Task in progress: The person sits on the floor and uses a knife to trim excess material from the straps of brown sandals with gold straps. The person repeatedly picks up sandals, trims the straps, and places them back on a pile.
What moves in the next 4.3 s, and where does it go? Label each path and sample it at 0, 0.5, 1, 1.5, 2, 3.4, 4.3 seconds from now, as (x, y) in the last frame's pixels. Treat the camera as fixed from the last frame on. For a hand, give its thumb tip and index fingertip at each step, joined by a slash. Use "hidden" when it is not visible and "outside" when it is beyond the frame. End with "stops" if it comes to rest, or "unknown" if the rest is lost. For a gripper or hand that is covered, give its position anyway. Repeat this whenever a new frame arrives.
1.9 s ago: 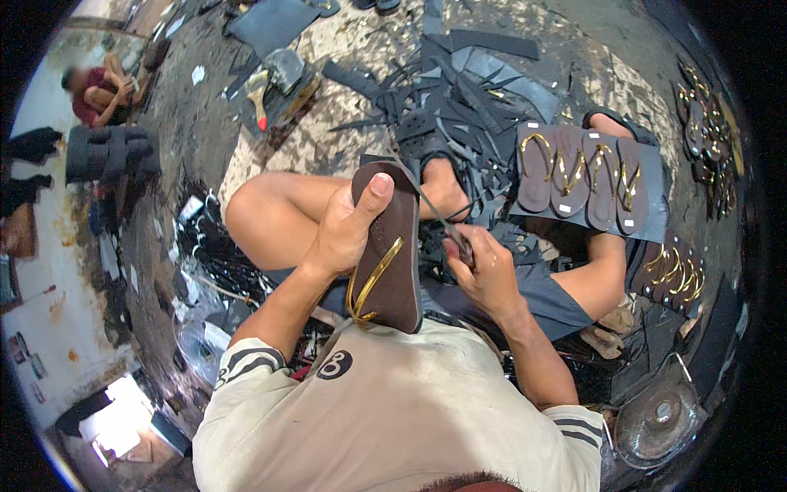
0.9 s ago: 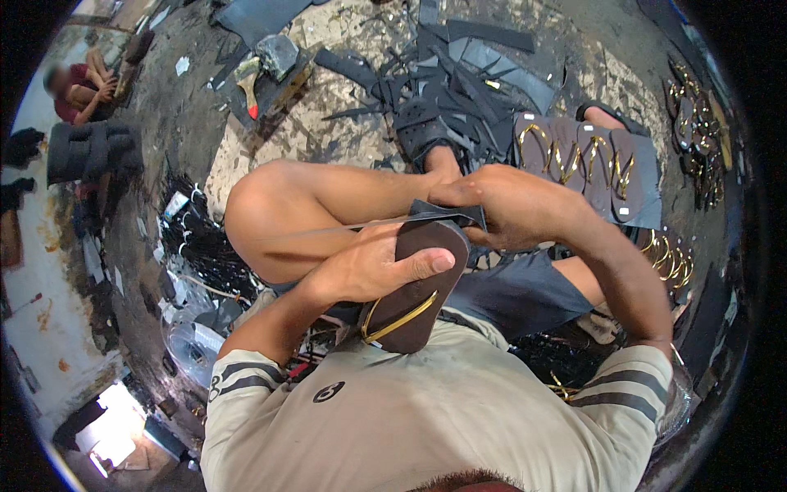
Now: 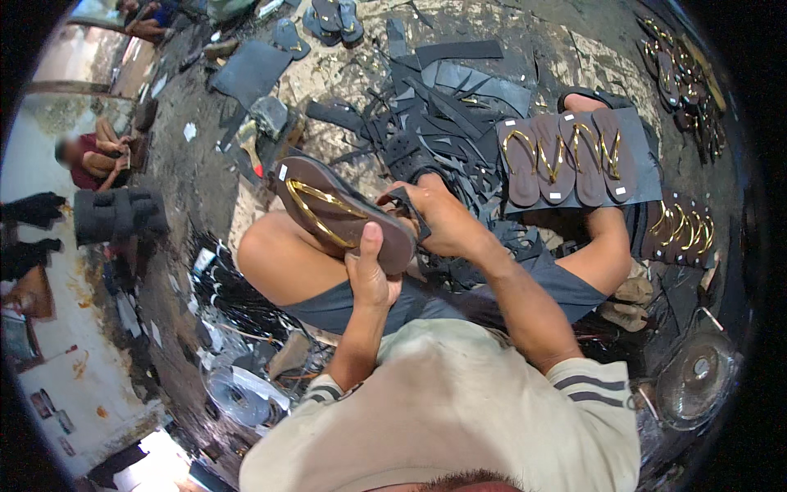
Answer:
long knife with wooden handle: (384, 202) (408, 203) (310, 165) (370, 107) (418, 251) (449, 193) (373, 208)
brown sandal with gold straps: (344, 214) (339, 201) (325, 205) (352, 203) (367, 273) (348, 189) (346, 235)
left hand: (361, 219)/(375, 205) (347, 211)/(368, 207) (328, 210)/(349, 202) (373, 230)/(377, 217) (331, 210)/(344, 204) (336, 181)/(371, 164) (344, 239)/(372, 221)
right hand: (404, 223)/(397, 197) (420, 254)/(421, 232) (346, 187)/(342, 169) (356, 137)/(361, 137) (428, 271)/(428, 250) (440, 233)/(450, 214) (417, 239)/(398, 210)

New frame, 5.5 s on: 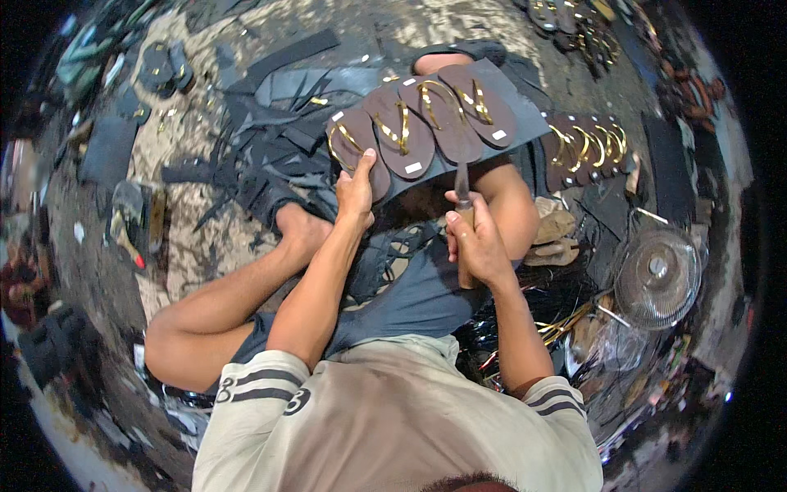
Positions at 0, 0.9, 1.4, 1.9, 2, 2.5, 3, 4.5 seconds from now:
long knife with wooden handle: (462, 182) (353, 186) (284, 116) (244, 203) (312, 285) (246, 299) (225, 336) (252, 228)
brown sandal with gold straps: (357, 154) (311, 180) (275, 200) (238, 322) (236, 350) (253, 363) (257, 376) (201, 318)
brown sandal with gold straps: (398, 130) (349, 147) (350, 120) (312, 162) stops
brown sandal with gold straps: (444, 121) (389, 127) (393, 104) (343, 149) stops
grey rubber sheet with brown sandals attached: (437, 123) (366, 135) (383, 101) (354, 141) stops
left hand: (372, 155)/(363, 164) (316, 176)/(335, 177) (266, 212)/(297, 218) (195, 271)/(222, 261) (195, 297)/(220, 290) (236, 323)/(248, 307) (256, 336)/(273, 315) (236, 317)/(235, 297)
right hand: (453, 214)/(451, 201) (352, 194)/(352, 174) (284, 141)/(294, 148) (268, 276)/(271, 247) (312, 304)/(308, 278) (313, 295)/(286, 281) (291, 296)/(270, 292) (253, 285)/(259, 272)

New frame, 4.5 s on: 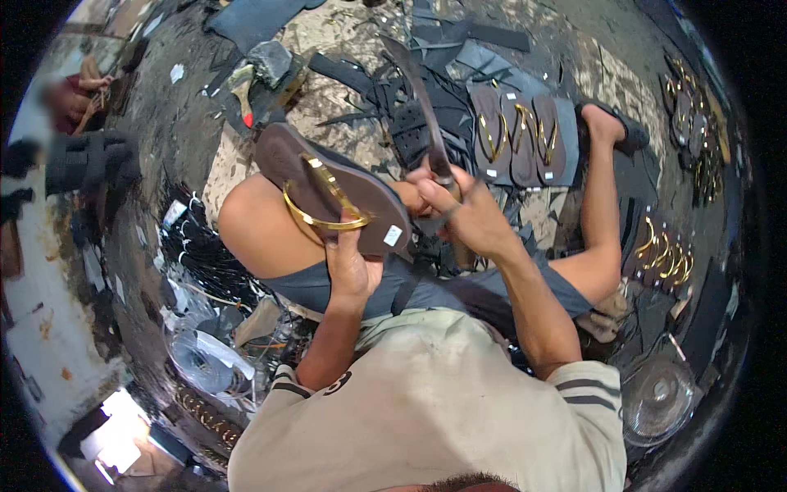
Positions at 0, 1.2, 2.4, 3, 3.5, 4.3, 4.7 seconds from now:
long knife with wooden handle: (435, 141) (384, 206) (444, 106) (387, 198) (365, 241) (403, 159) (418, 127)
brown sandal with gold straps: (333, 191) (331, 201) (397, 222) (384, 267) (408, 283) (329, 165) (326, 177)
left hand: (353, 213)/(359, 195) (330, 196)/(341, 185) (371, 190)/(391, 170) (393, 224)/(398, 222) (441, 273)/(434, 258) (351, 158)/(370, 152) (357, 182)/(370, 179)
right hand: (409, 190)/(408, 185) (420, 237)/(418, 212) (418, 176)/(423, 160) (436, 228)/(429, 197) (461, 236)/(435, 215) (435, 203)/(432, 167) (409, 194)/(405, 186)

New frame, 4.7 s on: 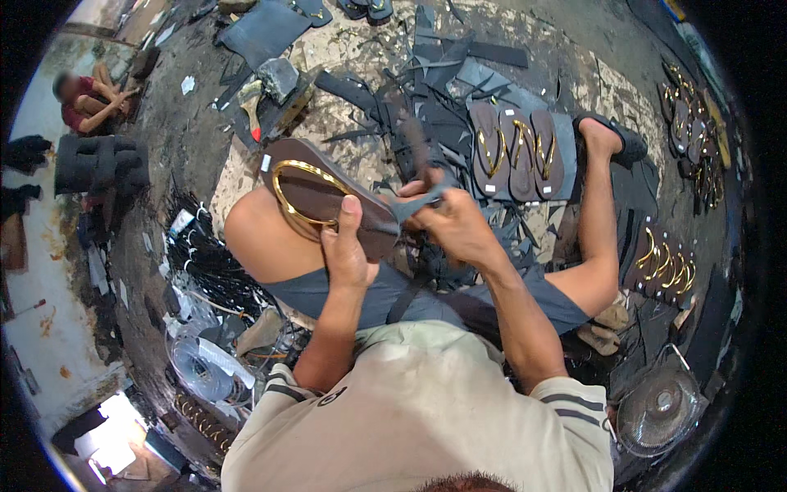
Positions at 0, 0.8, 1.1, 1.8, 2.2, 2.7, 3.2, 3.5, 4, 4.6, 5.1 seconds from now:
long knife with wooden handle: (418, 150) (510, 137) (511, 141) (593, 177) (544, 277) (512, 233) (479, 130) (497, 109) (433, 232) (403, 228) (400, 252)
brown sandal with gold straps: (488, 148) (488, 148) (482, 142) (474, 161) (495, 176) (491, 185) (491, 196) (461, 190) (395, 257) (411, 280) (443, 299)
brown sandal with gold straps: (519, 153) (519, 153) (511, 136) (513, 166) (530, 166) (523, 188) (524, 177) (509, 178) stops
grey rubber sheet with brown sandals attached: (524, 153) (524, 153) (519, 144) (511, 166) (542, 169) (533, 199) (544, 185) (528, 177) stops
left hand: (359, 203)/(372, 200) (461, 165)/(457, 167) (477, 156)/(462, 149) (486, 156)/(464, 160) (499, 159)/(502, 168) (492, 177)/(494, 185) (482, 181)/(473, 185) (437, 179)/(446, 179) (390, 199)/(403, 211) (430, 258)/(431, 256) (467, 296)/(464, 279)
right hand: (409, 215)/(406, 207) (501, 166)/(513, 157) (503, 155)/(512, 153) (568, 202)/(573, 188) (536, 279)/(546, 273) (512, 229)/(511, 212) (491, 156)/(499, 151) (479, 147)/(468, 153) (454, 264)/(460, 239) (473, 257)/(462, 231) (499, 271)/(476, 244)

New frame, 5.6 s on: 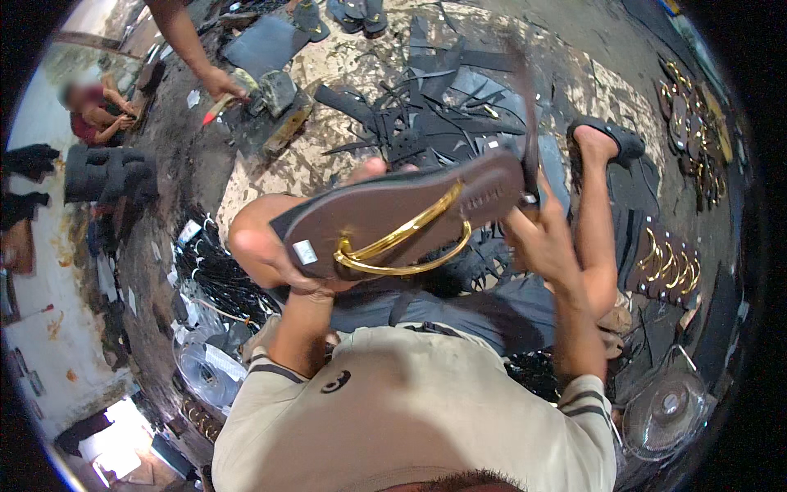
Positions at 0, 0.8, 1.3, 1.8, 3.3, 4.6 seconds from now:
long knife with wooden handle: (531, 141) (416, 221) (387, 198) (401, 174) (410, 266) (418, 215)
brown sandal with gold straps: (400, 219) (325, 188) (321, 190) (348, 188) (366, 282) (395, 289)
left hand: (231, 233)/(356, 160) (333, 188)/(354, 180) (333, 192)/(355, 194) (360, 198)/(368, 191) (343, 223)/(355, 217) (365, 250)/(385, 233)
right hand: (507, 206)/(505, 181) (409, 250)/(415, 211) (382, 214)/(389, 189) (403, 243)/(409, 217) (424, 289)/(423, 269) (427, 237)/(407, 216)

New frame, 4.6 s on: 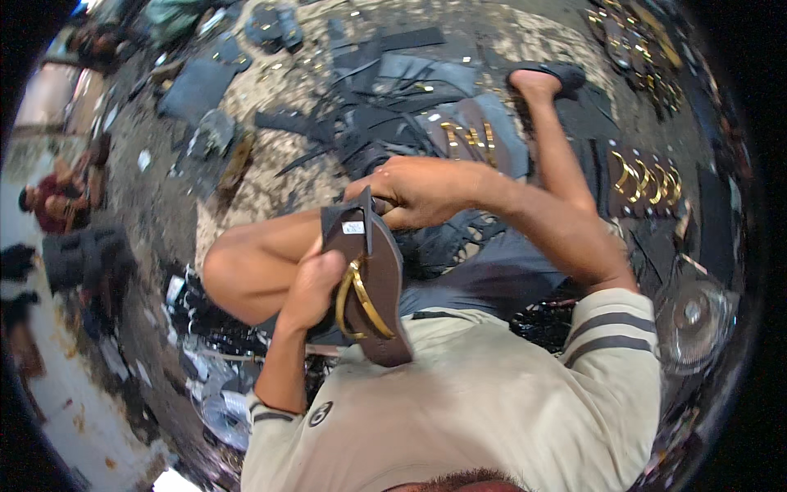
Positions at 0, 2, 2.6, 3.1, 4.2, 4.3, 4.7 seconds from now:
long knife with wooden handle: (368, 207) (577, 96) (458, 151) (537, 104) (481, 175) (476, 174) (460, 164)
brown sandal with gold straps: (453, 138) (453, 138) (453, 138) (443, 94) (428, 152) stops
grey rubber sheet with brown sandals attached: (480, 138) (480, 138) (480, 138) (464, 105) (469, 129) stops
left hand: (326, 256)/(345, 234) (397, 180)/(404, 174) (471, 185)/(446, 178) (447, 142)/(426, 115) (435, 142)/(449, 154) stops
right hand: (383, 225)/(358, 211) (549, 94)/(546, 94) (460, 143)/(466, 142) (523, 111)/(526, 97) (481, 192)/(496, 189) (472, 182)/(486, 180) (452, 154)/(452, 138)

